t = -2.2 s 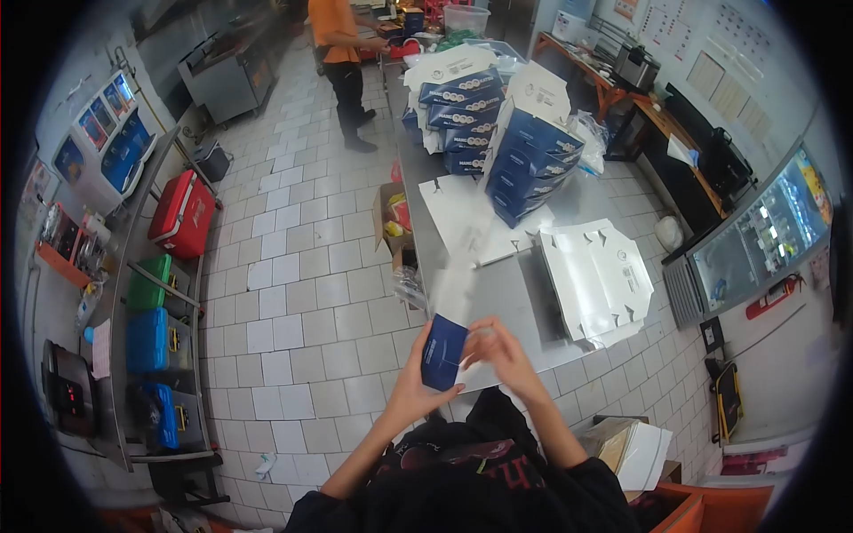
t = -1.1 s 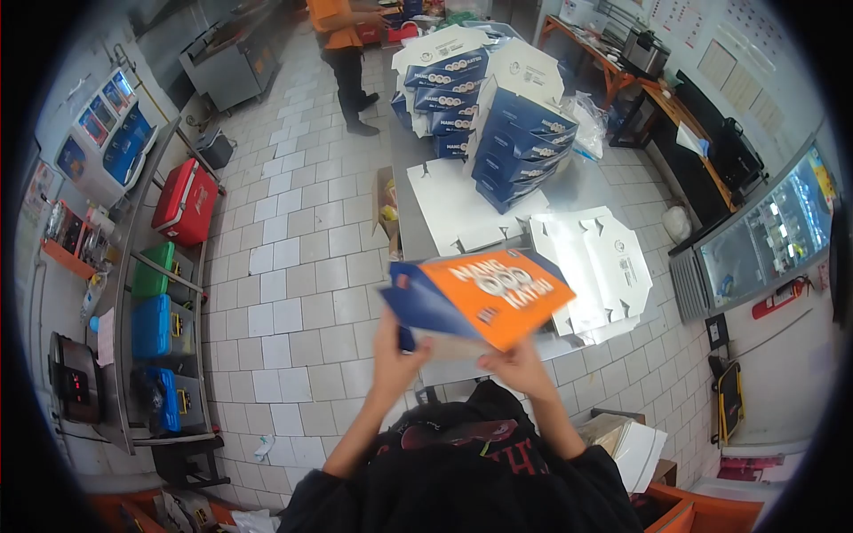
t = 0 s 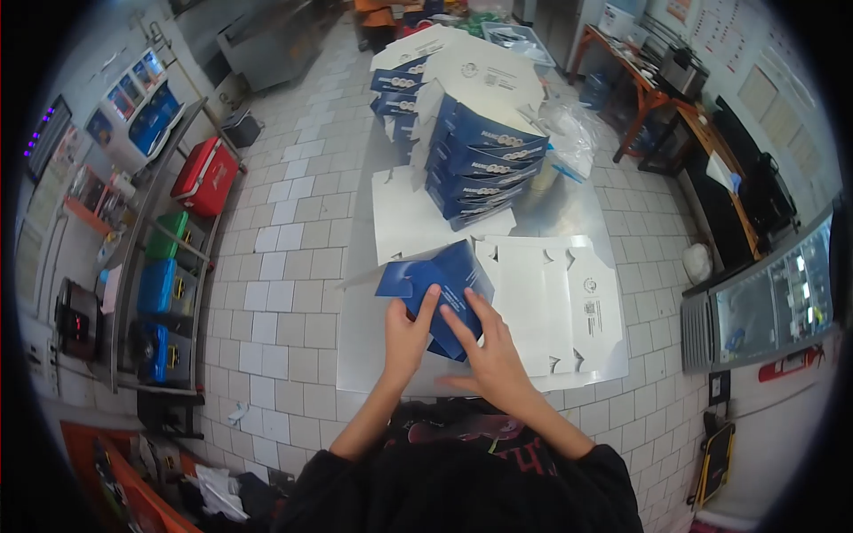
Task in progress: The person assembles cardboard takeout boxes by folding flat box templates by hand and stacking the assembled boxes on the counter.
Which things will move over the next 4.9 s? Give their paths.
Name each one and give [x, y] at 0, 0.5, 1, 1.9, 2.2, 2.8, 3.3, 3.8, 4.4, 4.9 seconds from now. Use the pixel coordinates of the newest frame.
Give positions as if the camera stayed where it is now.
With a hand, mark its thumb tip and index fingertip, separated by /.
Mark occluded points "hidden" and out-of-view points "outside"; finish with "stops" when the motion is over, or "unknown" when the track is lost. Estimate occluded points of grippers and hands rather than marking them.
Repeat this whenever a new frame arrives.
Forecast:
blue and orange cardboard takeout box: [437, 296] [407, 295] [385, 322] [399, 322] [406, 321] [422, 317] [418, 284] [423, 298] [441, 303] [399, 355]
left hand: [434, 288]/[433, 294] [385, 282]/[400, 283] [375, 310]/[388, 302] [383, 322]/[393, 311] [391, 324]/[400, 315] [376, 324]/[383, 308] [395, 312]/[387, 297] [413, 312]/[404, 299] [416, 318]/[429, 310] [423, 332]/[428, 314]
right hand: [448, 372]/[450, 307] [468, 333]/[462, 297] [443, 359]/[451, 299] [428, 355]/[423, 333] [437, 355]/[427, 338] [449, 344]/[456, 296] [451, 324]/[453, 288] [443, 341]/[453, 299] [456, 340]/[472, 298] [455, 342]/[461, 312]

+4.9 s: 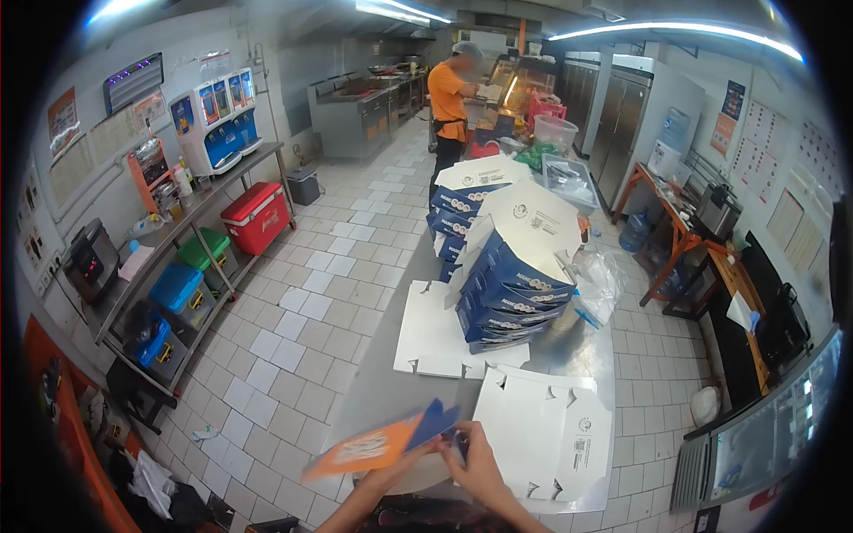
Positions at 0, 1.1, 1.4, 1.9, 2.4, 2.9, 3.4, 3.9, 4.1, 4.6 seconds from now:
blue and orange cardboard takeout box: [393, 444] [566, 206] [536, 238] stops
blue and orange cardboard takeout box: [544, 434] [544, 434] [544, 434] [544, 434] [539, 443] [511, 452] [503, 451] [474, 424] [487, 432] [486, 444]
left hand: [420, 431]/[428, 418] [385, 406]/[390, 393] [371, 413]/[382, 406] [410, 436]/[421, 437] [422, 448]/[435, 448] [449, 434]/[467, 433] [472, 455]/[473, 443] [428, 428]/[449, 428] [426, 433]/[444, 438] [432, 454]/[442, 445]
right hand: [445, 447]/[458, 424] [607, 227]/[596, 230] [590, 240]/[582, 250] [461, 457]/[496, 440] [502, 464]/[505, 462] [488, 487]/[494, 470] [510, 495]/[508, 477] [505, 509]/[493, 494] [482, 517]/[472, 498] [440, 504]/[424, 483]

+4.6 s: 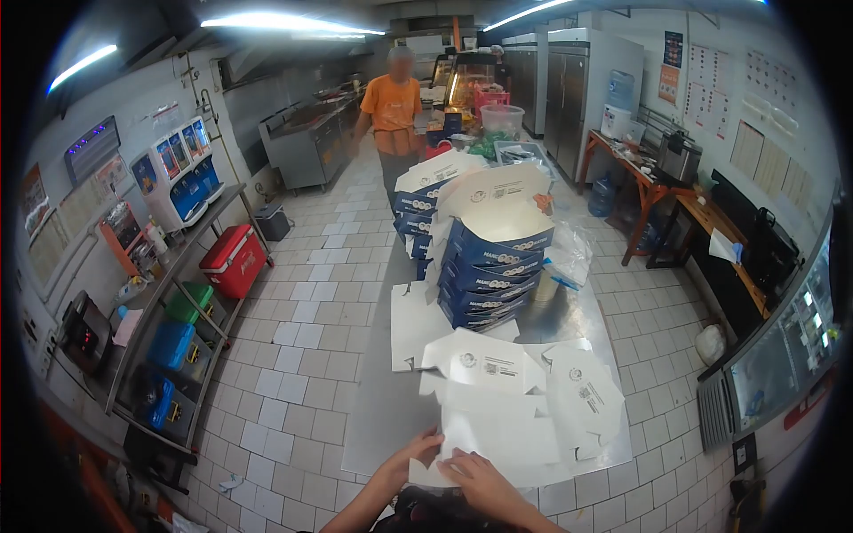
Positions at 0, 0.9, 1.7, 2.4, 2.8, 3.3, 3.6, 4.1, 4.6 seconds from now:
blue and orange cardboard takeout box: [488, 410] [485, 421] [450, 358] [452, 387] [508, 405] [573, 458] [529, 503] outside outside
left hand: [442, 436]/[451, 428] [469, 441]/[475, 435] [486, 435]/[466, 427] [480, 468]/[452, 416] [491, 483]/[486, 428] [528, 491]/[549, 442] outside/[496, 503] outside outside
right hand: [462, 482]/[441, 464] [463, 505]/[455, 497] [496, 452]/[506, 454] [471, 451]/[475, 455] [550, 410]/[526, 415] [556, 485]/[558, 482] [545, 516]/[555, 525] outside [398, 470]/[391, 465]

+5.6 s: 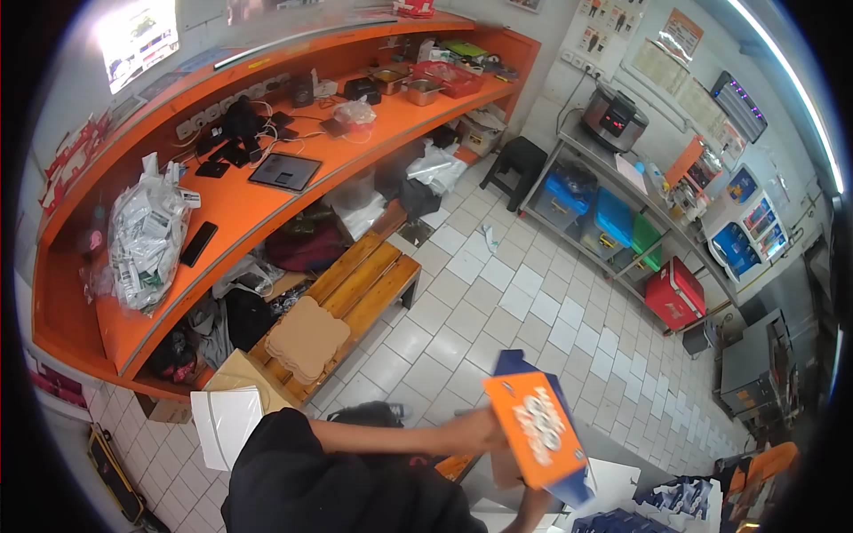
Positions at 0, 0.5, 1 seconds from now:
blue and orange cardboard takeout box: [537, 429] [562, 442] outside
left hand: [504, 436]/[519, 407] [564, 468]/[561, 468] [623, 525]/[612, 530]
right hand: [535, 468]/[542, 465] [552, 476]/[582, 481] outside

